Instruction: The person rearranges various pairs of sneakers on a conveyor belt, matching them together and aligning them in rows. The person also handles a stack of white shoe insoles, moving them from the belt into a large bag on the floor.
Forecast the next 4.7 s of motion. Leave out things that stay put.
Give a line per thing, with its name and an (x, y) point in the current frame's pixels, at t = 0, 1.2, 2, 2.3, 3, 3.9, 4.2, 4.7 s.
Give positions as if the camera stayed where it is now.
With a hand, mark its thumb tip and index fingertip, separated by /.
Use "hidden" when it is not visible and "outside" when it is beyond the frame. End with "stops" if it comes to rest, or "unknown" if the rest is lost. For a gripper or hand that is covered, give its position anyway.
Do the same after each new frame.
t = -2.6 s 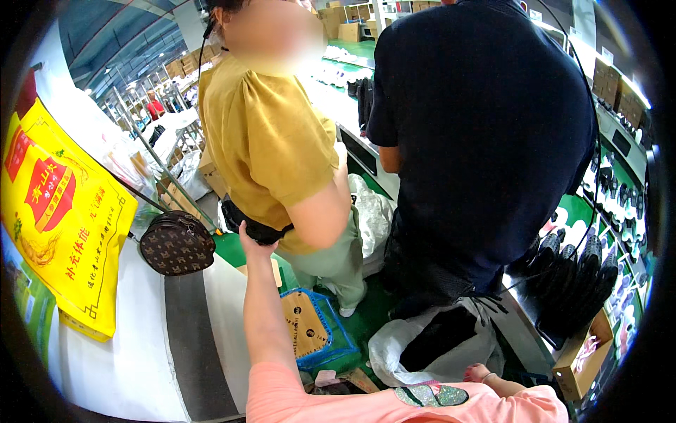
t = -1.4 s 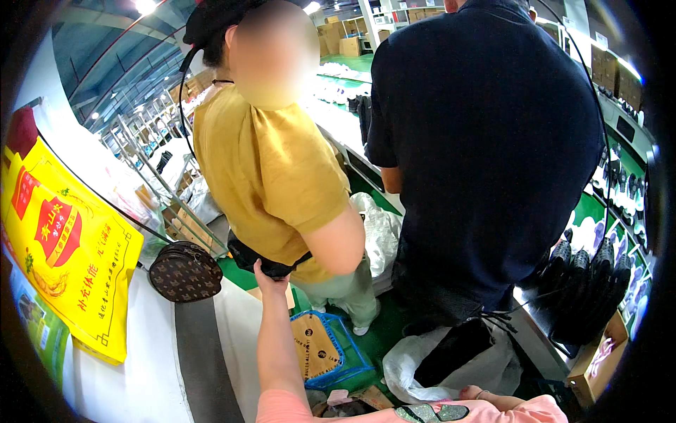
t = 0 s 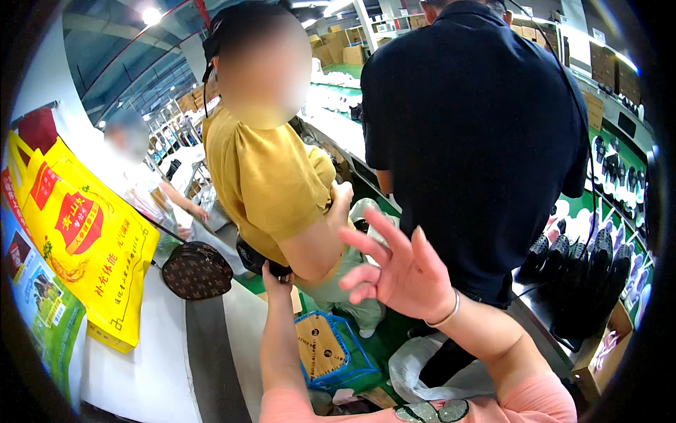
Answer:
left hand: (264, 261)/(272, 259) (390, 364)/(388, 365) (427, 392)/(426, 392) (422, 388)/(419, 388) (448, 395)/(445, 395) outside outside unknown
right hand: (422, 224)/(367, 207) (497, 417)/(495, 417) outside outside outside unknown

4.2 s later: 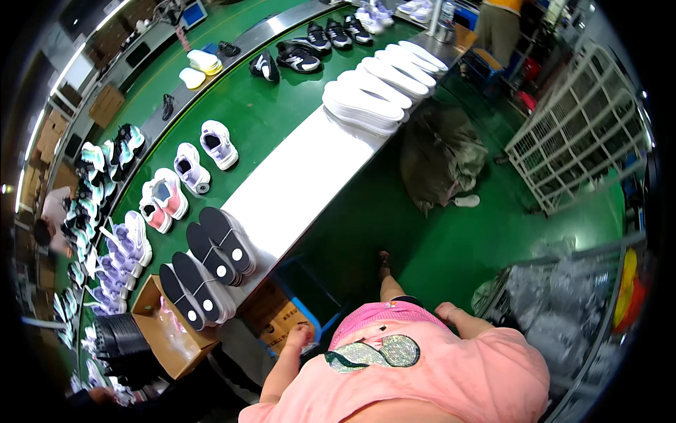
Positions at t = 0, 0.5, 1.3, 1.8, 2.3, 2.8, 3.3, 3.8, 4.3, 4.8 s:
black sneaker with silver trim: (264, 67) (264, 67) (264, 67) (263, 68) (266, 90) stops
black sneaker with silver trim: (311, 45) (311, 45) (311, 45) (311, 45) (311, 45) (294, 63) (292, 61) (302, 68) (316, 64) (305, 60)
black sneaker with silver trim: (318, 35) (318, 35) (318, 35) (318, 35) (318, 35) (318, 35) (318, 35) (315, 54) (328, 52) (310, 45)
left hand: (308, 326)/(310, 327) (339, 258)/(333, 255) (275, 177)/(264, 173) (282, 182)/(269, 178) (282, 185)/(269, 182) unknown
right hand: (436, 313)/(434, 315) (379, 185)/(375, 187) (306, 102)/(309, 104) (262, 86)/(282, 74) (301, 50)/(305, 44) (310, 74)/(306, 59) (315, 65)/(311, 63) (282, 57)/(292, 53) (316, 49)/(316, 49) (317, 54)/(317, 57)

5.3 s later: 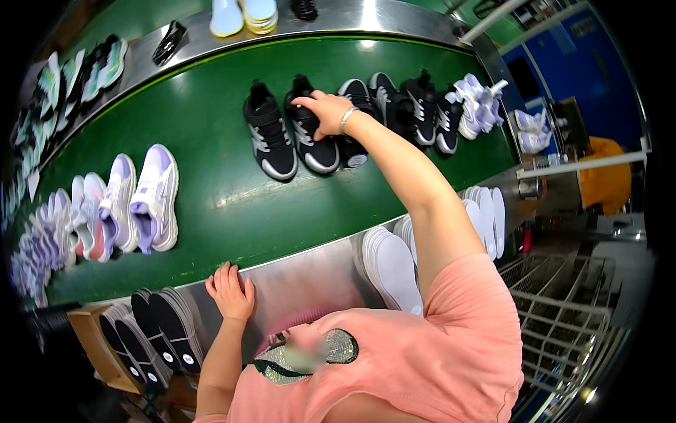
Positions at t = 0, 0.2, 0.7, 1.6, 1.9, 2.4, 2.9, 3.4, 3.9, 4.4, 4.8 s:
black sneaker with silver trim: (270, 132) (270, 132) (270, 132) (303, 122) (293, 178) (300, 179) (359, 157) (359, 157) (359, 157) (359, 157) (260, 175)
black sneaker with silver trim: (312, 129) (326, 122) (322, 110) (515, 94) (340, 78) (304, 111) (498, 85) (420, 43) (393, 71) (390, 77) (386, 80)
black sneaker with silver trim: (356, 118) (356, 118) (356, 118) (356, 118) (356, 118) (356, 118) (356, 118) (293, 120) (278, 125) (271, 136) (271, 136)
black sneaker with silver trim: (391, 104) (391, 104) (391, 104) (391, 104) (391, 104) (391, 104) (391, 104) (337, 124) (324, 131) (307, 132) (307, 132)
black sneaker with silver trim: (420, 109) (420, 109) (420, 109) (420, 109) (420, 109) (420, 109) (420, 109) (420, 109) (420, 109) (399, 127) (362, 77)
left hand: (248, 281)/(234, 267) (251, 279)/(237, 265) (249, 276)/(236, 262) (260, 141)/(268, 125) (250, 179)/(263, 172) (260, 197)/(261, 183) (376, 137)/(378, 112) (341, 153)/(342, 136) (325, 171)/(328, 155) (297, 172)/(296, 151) (245, 174)/(216, 164)
right hand: (317, 137)/(297, 103) (325, 123)/(322, 91) (338, 112)/(332, 92) (531, 85)/(518, 75) (329, 105)/(347, 103) (309, 133)/(309, 128) (483, 92)/(491, 89) (432, 78)/(430, 71) (419, 91)/(407, 81) (418, 112)/(409, 93) (388, 92)/(388, 90)

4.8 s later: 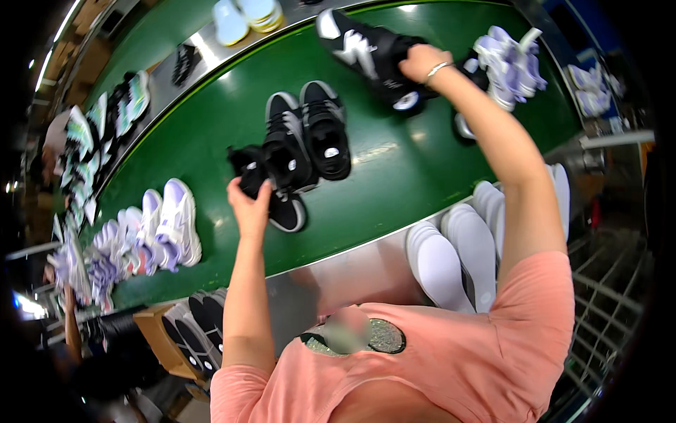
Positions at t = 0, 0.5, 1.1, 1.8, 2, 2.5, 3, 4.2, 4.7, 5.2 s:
black sneaker with silver trim: (268, 190) (222, 185) (223, 190) (224, 188) (269, 156) stops
black sneaker with silver trim: (401, 53) (416, 90) stops
black sneaker with silver trim: (368, 57) (392, 66) stops
black sneaker with silver trim: (468, 100) (474, 100) (479, 61) (245, 162) (279, 118) stops
white and lavender sneaker: (179, 223) (179, 223) (179, 223) (179, 223) (179, 223) (192, 207) (204, 195) (247, 177) (243, 165) (240, 154)
white and lavender sneaker: (151, 229) (151, 229) (151, 229) (151, 229) (151, 229) (159, 212) (177, 203) (221, 195) (217, 175) (217, 175)
white and lavender sneaker with loose strap: (499, 70) (499, 70) (499, 70) (499, 70) (499, 70) (499, 70) (499, 70) (478, 104) (239, 217) (300, 287)
white and lavender sneaker with loose strap: (524, 63) (524, 63) (524, 63) (524, 63) (524, 63) (524, 63) (524, 63) (508, 119) (366, 206) (343, 305)
left hand: (268, 184)/(240, 177) (220, 191)/(202, 178) (222, 188)/(208, 178) (233, 189)/(198, 171) (194, 197)/(179, 194) (182, 241)/(157, 234) (194, 213)/(184, 209) (242, 199)/(228, 202) (306, 321)/(260, 268) (305, 314)/(287, 290)
right hand: (410, 65)/(413, 63) (476, 86)/(484, 75) (491, 55)/(507, 52) (266, 189)/(255, 169) (305, 200)/(294, 190) (339, 242)/(330, 223) (324, 239)/(314, 231) (500, 120)/(504, 120) (352, 290)/(361, 286) (330, 341)/(342, 335)

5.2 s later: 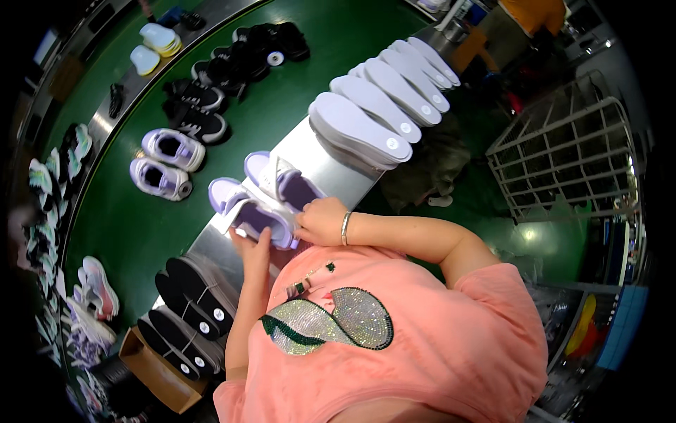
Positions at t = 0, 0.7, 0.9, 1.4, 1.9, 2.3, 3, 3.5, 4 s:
white and lavender sneaker with loose strap: (287, 185) (282, 185) (282, 185) (282, 185) (290, 190) (300, 178) (298, 176) (297, 178) (291, 188)
left hand: (264, 226)/(240, 216) (233, 184)/(236, 185) (228, 194)/(236, 191) (226, 194)/(223, 189) (160, 296)/(156, 291) (192, 307)/(172, 312) (224, 285)/(199, 286) (198, 327)/(175, 335) (199, 288)/(171, 287)
right hand: (297, 232)/(308, 226) (285, 222)/(278, 217) (253, 203)/(243, 197) (246, 200)/(249, 200) (294, 178)/(282, 169) (312, 186)/(305, 151) (317, 183)/(305, 150) (318, 183)/(305, 150) (310, 190)/(304, 169)

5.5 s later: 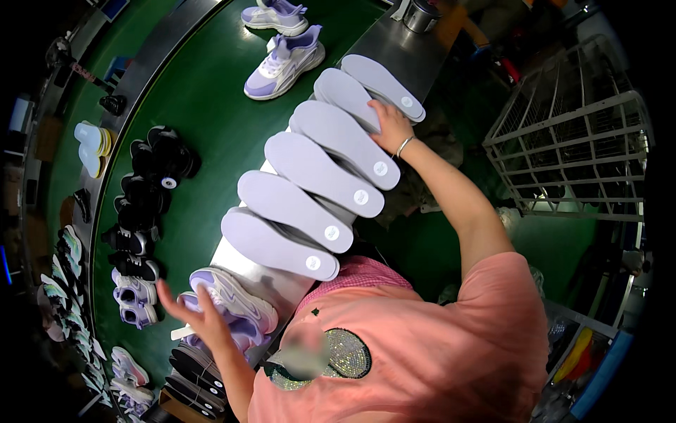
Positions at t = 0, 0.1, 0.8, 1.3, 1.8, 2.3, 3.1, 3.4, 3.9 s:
stack of white insoles: (279, 244) (279, 244) (279, 244) (279, 244) (279, 244) (279, 244) (265, 256) (275, 237) (306, 194)
stack of white insoles: (295, 211) (295, 211) (295, 211) (295, 211) (295, 211) (295, 211) (295, 211) (291, 205) (321, 165)
stack of white insoles: (323, 174) (323, 174) (323, 174) (323, 174) (323, 174) (323, 174) (323, 174) (319, 176) (354, 137)
stack of white insoles: (345, 145) (345, 145) (345, 145) (345, 145) (345, 145) (345, 145) (345, 145) (341, 153) (382, 115)
stack of white insoles: (346, 99) (348, 99) (361, 103) (353, 102) (274, 154) (246, 300) (236, 284) (246, 285) (246, 285)
stack of white insoles: (383, 88) (383, 88) (383, 88) (383, 88) (375, 76) (375, 100) (378, 111) (370, 126) (411, 82)
left hand: (199, 289)/(162, 283) (234, 247)/(191, 231) (353, 127)/(356, 131) (322, 118)/(341, 127) (259, 155)/(264, 152) (241, 303)/(237, 294) (271, 254)/(256, 259) (285, 234)/(269, 241) (307, 233)/(269, 231)
right hand: (371, 134)/(371, 104) (373, 138)/(372, 106) (361, 125)/(359, 124) (354, 119)/(340, 123) (371, 98)/(372, 90) (382, 108)/(382, 102) (397, 120)/(368, 121) (391, 132)/(369, 130) (429, 96)/(406, 91)

